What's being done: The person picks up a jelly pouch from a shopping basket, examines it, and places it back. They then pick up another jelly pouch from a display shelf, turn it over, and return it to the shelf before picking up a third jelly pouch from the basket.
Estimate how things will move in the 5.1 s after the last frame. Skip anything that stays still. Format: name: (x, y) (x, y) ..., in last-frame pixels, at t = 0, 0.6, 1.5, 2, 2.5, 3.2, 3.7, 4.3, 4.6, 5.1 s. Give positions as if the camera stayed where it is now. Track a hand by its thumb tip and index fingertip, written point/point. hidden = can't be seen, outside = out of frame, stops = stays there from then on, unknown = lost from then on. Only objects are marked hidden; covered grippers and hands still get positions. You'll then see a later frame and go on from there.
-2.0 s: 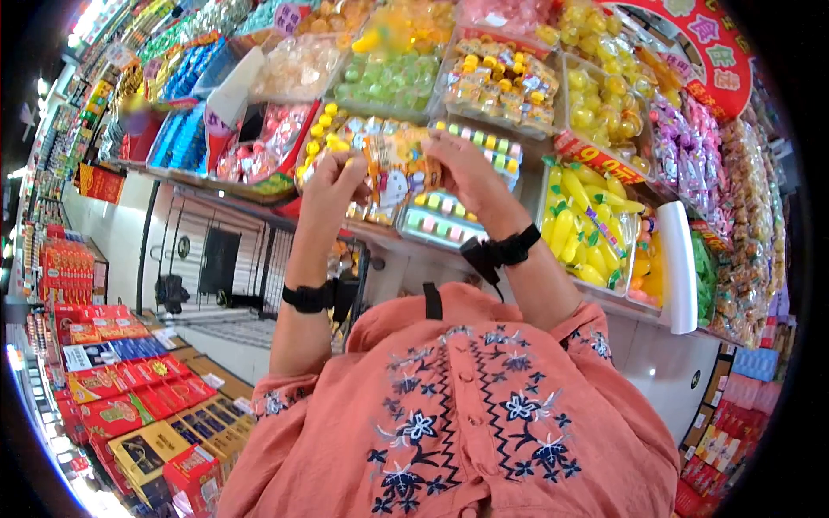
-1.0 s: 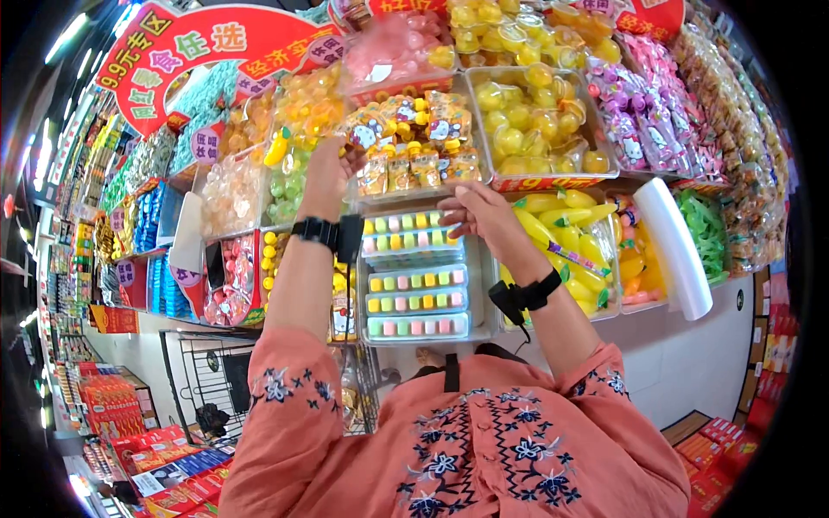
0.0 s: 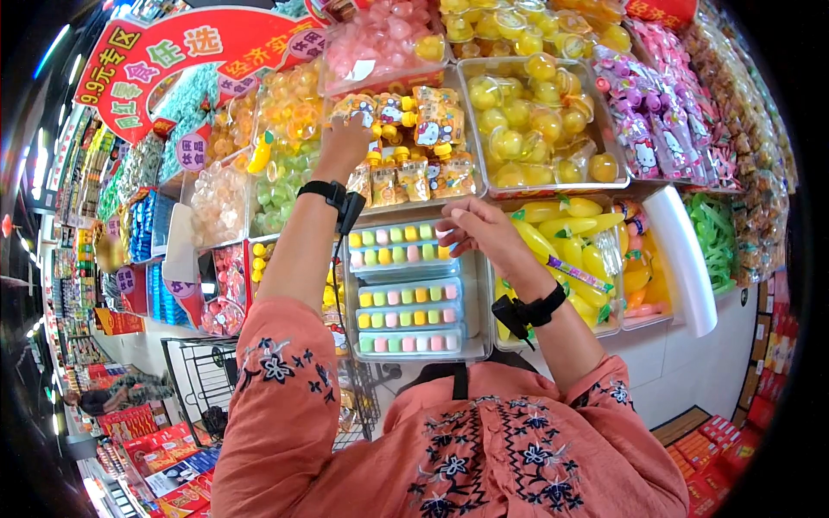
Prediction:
orange Hello Kitty jelly pouch: hidden hidden hidden hidden (339, 410) (294, 414) (269, 408) (277, 367) (281, 361) (297, 333)
left hand: (367, 141)/(364, 120) (368, 130)/(361, 117) (331, 397)/(331, 392) (318, 423)/(320, 423) (331, 420)/(330, 420) (289, 421)/(290, 423) (227, 409)/(244, 409) (260, 391)/(270, 388) (262, 381)/(271, 380) (274, 352)/(286, 349)
right hand: (455, 212)/(444, 213) (457, 224)/(446, 228) (347, 380)/(351, 375) (320, 406)/(327, 400) (321, 399)/(328, 394) (296, 414)/(292, 398) (254, 408)/(261, 406) (266, 355)/(267, 358) (275, 354)/(293, 363) (299, 330)/(315, 341)

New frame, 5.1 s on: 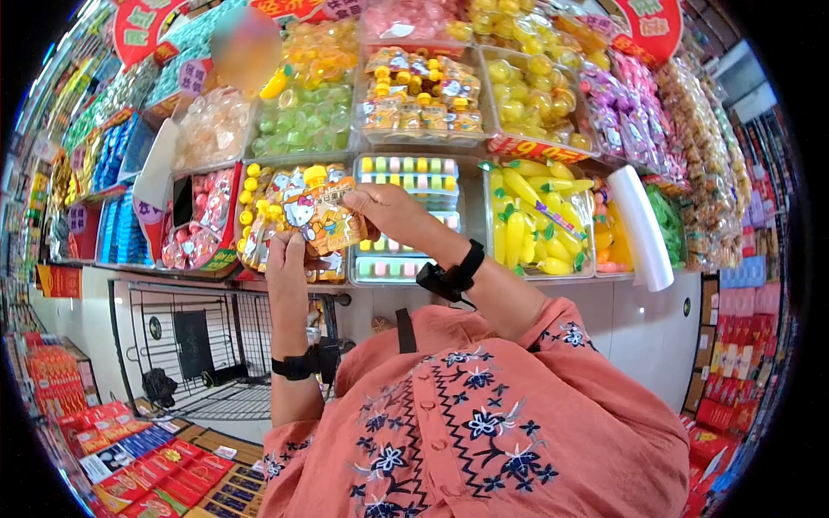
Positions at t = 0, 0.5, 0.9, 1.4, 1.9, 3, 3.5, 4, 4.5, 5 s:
orange Hello Kitty jelly pouch: (324, 218) (426, 176) (451, 124) (457, 113) (461, 115) (455, 106) stops
left hand: (295, 234)/(306, 235) (400, 167)/(404, 170) (430, 114)/(429, 122) (438, 101)/(430, 102) (441, 116)/(430, 112) (444, 110)/(433, 98) (258, 324)/(257, 323) (282, 364)/(285, 368) (292, 357)/(284, 355) (301, 352)/(291, 349)
right hand: (347, 195)/(352, 219) (457, 159)/(448, 176) (490, 129)/(485, 121) (490, 116)/(488, 111) (492, 117)/(495, 111) (494, 123)/(494, 114) (370, 246)/(367, 241) (313, 314)/(312, 310) (310, 319)/(313, 315) (306, 330)/(310, 327)

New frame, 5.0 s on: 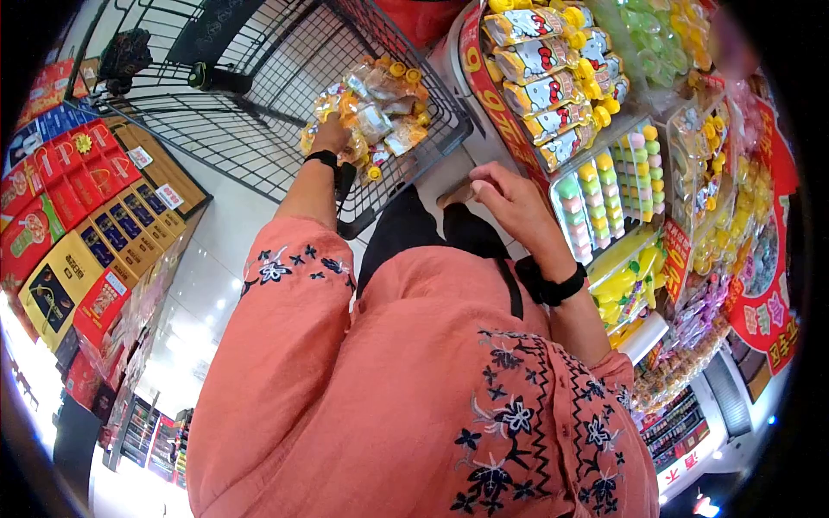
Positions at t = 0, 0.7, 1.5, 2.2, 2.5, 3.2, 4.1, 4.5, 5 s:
orange Hello Kitty jelly pouch: (329, 129) (328, 129) (458, 165) (586, 176) (628, 200) (655, 224) (713, 235) (713, 212) (708, 216)
left hand: (348, 130)/(336, 115) (356, 135)/(340, 130) (403, 101)/(431, 104) (549, 152)/(538, 158) (623, 164)/(607, 154) (674, 189)/(662, 175) (720, 237)/(718, 203) (727, 201)/(719, 174) (711, 210)/(719, 193)
right hand: (480, 184)/(476, 178) (441, 176)/(437, 172) (507, 155)/(494, 147) (636, 198)/(626, 202) (668, 226)/(654, 225) (676, 267)/(660, 260) (706, 264)/(703, 260) (714, 245)/(709, 241) (708, 242)/(702, 234)

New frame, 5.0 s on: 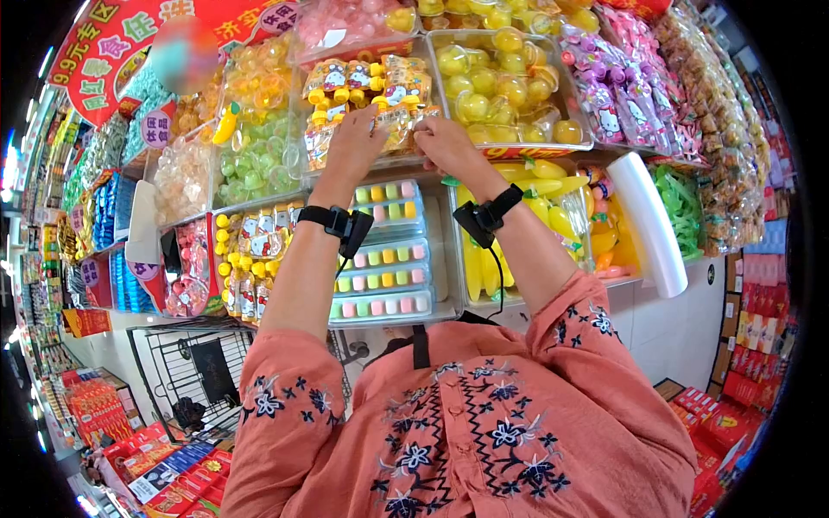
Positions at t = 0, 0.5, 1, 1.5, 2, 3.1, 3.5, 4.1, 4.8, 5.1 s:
orange Hello Kitty jelly pouch: (396, 128) (396, 131) (362, 151) stops
orange Hello Kitty jelly pouch: hidden hidden hidden hidden (290, 377) (259, 372) (238, 378) (238, 358) (253, 349) (256, 339)
left hand: (385, 129)/(373, 107) (391, 144)/(382, 124) (324, 199)/(315, 181) (297, 360)/(306, 366) (283, 378)/(285, 377) (264, 384)/(265, 382) (236, 406)/(230, 399) (214, 377)/(223, 368) (216, 360)/(227, 356) (216, 353)/(231, 341)
right hand: (419, 134)/(414, 143) (419, 138)/(414, 143) (418, 147)/(404, 141) (308, 327)/(311, 326) (289, 362)/(294, 361) (272, 359)/(282, 361) (228, 356)/(234, 367) (227, 351)/(227, 344) (239, 327)/(244, 332) (249, 314)/(255, 317)

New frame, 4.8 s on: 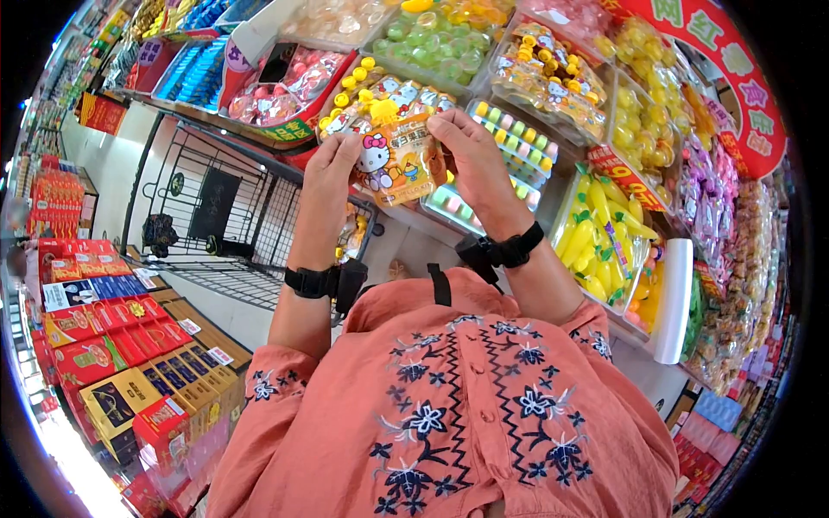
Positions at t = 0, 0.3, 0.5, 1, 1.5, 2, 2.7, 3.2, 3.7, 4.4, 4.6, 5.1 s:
orange Hello Kitty jelly pouch: (399, 159) (409, 152) (423, 144) (476, 135) (553, 94) (547, 89) (552, 88) (545, 88) stops
left hand: (354, 137)/(364, 145) (365, 129)/(385, 133) (389, 137)/(406, 139) (476, 125)/(475, 123) (563, 83)/(544, 71) (554, 87)/(533, 71) (563, 104)/(552, 80) (513, 162)/(509, 157) (337, 211)/(339, 208) (294, 262)/(299, 268) (304, 265)/(304, 272) (307, 275)/(305, 281)
right hand: (436, 120)/(430, 129) (451, 119)/(448, 127) (466, 113)/(461, 122) (528, 122)/(519, 121) (597, 96)/(588, 94) (582, 90)/(574, 88) (590, 97)/(581, 91) (606, 144)/(594, 138) (425, 196)/(420, 201) (360, 222)/(361, 227) (354, 223)/(357, 230) (350, 237)/(352, 244)

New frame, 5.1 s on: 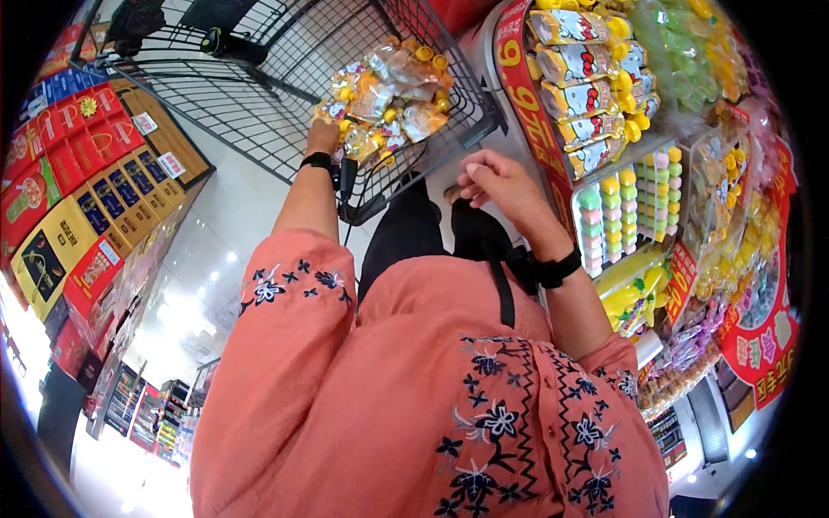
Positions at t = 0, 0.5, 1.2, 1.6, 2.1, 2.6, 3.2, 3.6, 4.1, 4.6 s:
orange Hello Kitty jelly pouch: (330, 119) (333, 120) (560, 166) (646, 259) (656, 291) (690, 272) (678, 260) (681, 258) (703, 278) (738, 235)
left hand: (334, 124)/(324, 127) (347, 132)/(332, 127) (582, 78)/(556, 80) (697, 229)/(674, 214) (709, 262)/(688, 238) (699, 241)/(685, 233) (706, 225)/(687, 223) (696, 211)/(684, 215) (701, 288)/(692, 268) (741, 238)/(738, 206)
right hand: (472, 166)/(462, 169) (459, 163)/(451, 166) (632, 193)/(601, 168) (680, 275)/(667, 262) (686, 319)/(676, 303) (696, 302)/(688, 290) (704, 273)/(695, 266) (698, 282)/(692, 275) (707, 295)/(701, 294) (743, 253)/(737, 246)

